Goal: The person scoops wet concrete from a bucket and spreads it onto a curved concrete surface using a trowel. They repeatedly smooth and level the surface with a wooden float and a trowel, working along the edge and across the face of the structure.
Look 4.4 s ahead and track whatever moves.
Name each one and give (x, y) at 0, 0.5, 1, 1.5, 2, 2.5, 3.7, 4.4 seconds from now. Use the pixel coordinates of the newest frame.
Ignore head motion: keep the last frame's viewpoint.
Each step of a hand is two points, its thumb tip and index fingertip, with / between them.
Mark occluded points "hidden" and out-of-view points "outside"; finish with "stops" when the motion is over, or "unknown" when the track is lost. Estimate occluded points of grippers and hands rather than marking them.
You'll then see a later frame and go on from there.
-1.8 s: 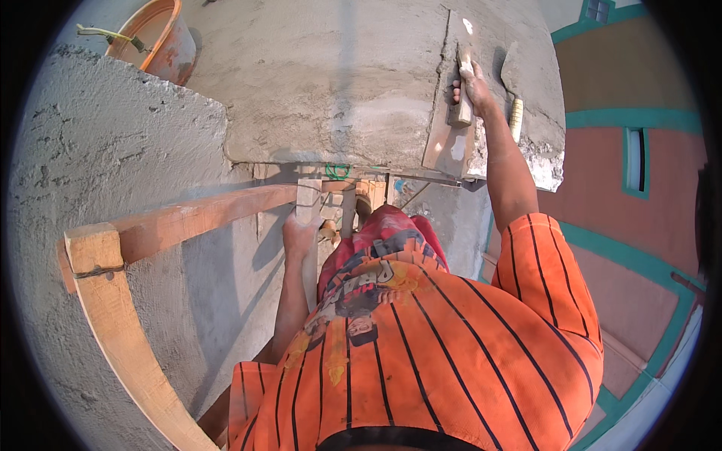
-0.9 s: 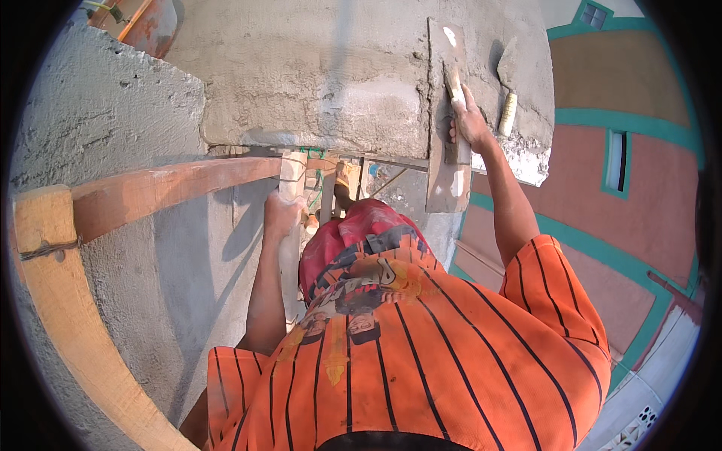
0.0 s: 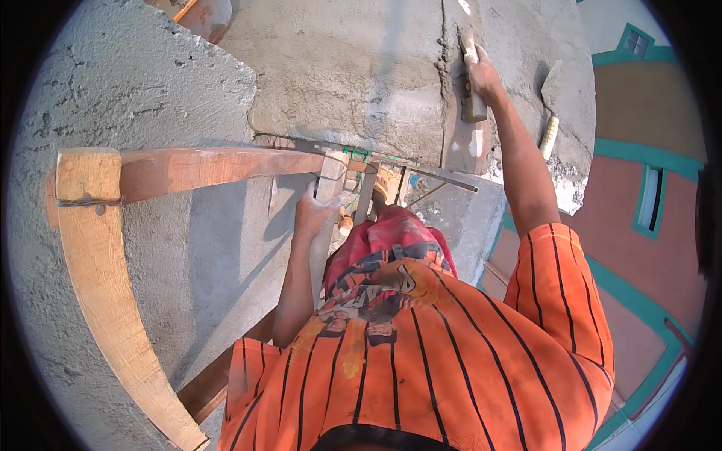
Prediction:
long wooden float: (468, 79) (474, 75) (470, 81) (479, 137) (477, 129) (491, 132) (444, 108) (428, 19)
left hand: (337, 199)/(318, 181) (109, 196)/(169, 123) (152, 201)/(167, 155) (186, 204)/(167, 159) (142, 218)/(166, 156) (132, 224)/(166, 153) (124, 206)/(167, 125) (144, 200)/(178, 137)
right hand: (470, 56)/(477, 43) (471, 51)/(476, 40) (466, 60)/(475, 45) (480, 123)/(487, 102) (475, 115)/(480, 92) (492, 128)/(495, 104) (448, 101)/(450, 75) (425, 11)/outside

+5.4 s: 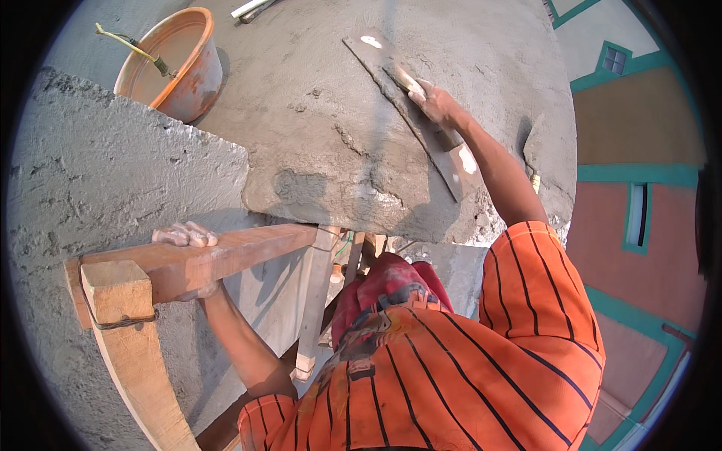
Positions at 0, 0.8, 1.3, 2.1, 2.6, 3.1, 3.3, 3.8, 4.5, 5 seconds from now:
long wooden float: (420, 108) (365, 133) (403, 139) (428, 102) (481, 68) (333, 70) (315, 76) (309, 101) (311, 106) (287, 128)
left hand: (156, 294)/(177, 246) (165, 303)/(184, 231) (161, 305)/(183, 229) (163, 305)/(175, 234) (158, 268)/(179, 255) (167, 254)/(184, 256) (169, 252)/(185, 257) (166, 247)/(182, 256) stops
right hand: (415, 92)/(420, 80) (364, 139)/(360, 106) (418, 154)/(406, 124) (426, 84)/(433, 68) (481, 69)/(486, 57) (352, 43)/(331, 47) (330, 60)/(314, 56) (325, 79)/(306, 76) (322, 87)/(301, 87) (300, 106)/(280, 109)

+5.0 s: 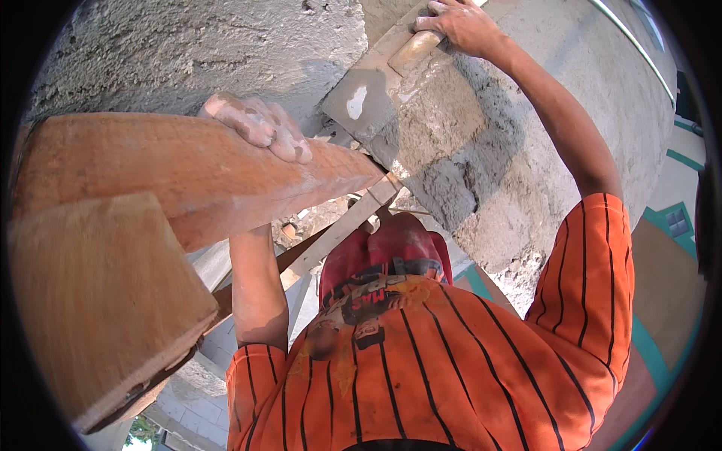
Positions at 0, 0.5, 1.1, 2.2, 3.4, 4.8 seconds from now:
long wooden float: (413, 52) (403, 56) (398, 56) (401, 65) (502, 117) (532, 153)
left hand: (226, 121)/(241, 143) (185, 153)/(249, 116) (203, 171)/(216, 177) (203, 195)/(224, 201) (193, 202)/(223, 199) (185, 189)/(219, 183)
right hand: (441, 42)/(419, 30) (426, 40)/(411, 28) (419, 41)/(417, 39) (410, 46)/(405, 44) (505, 117)/(511, 88) (538, 171)/(543, 136)

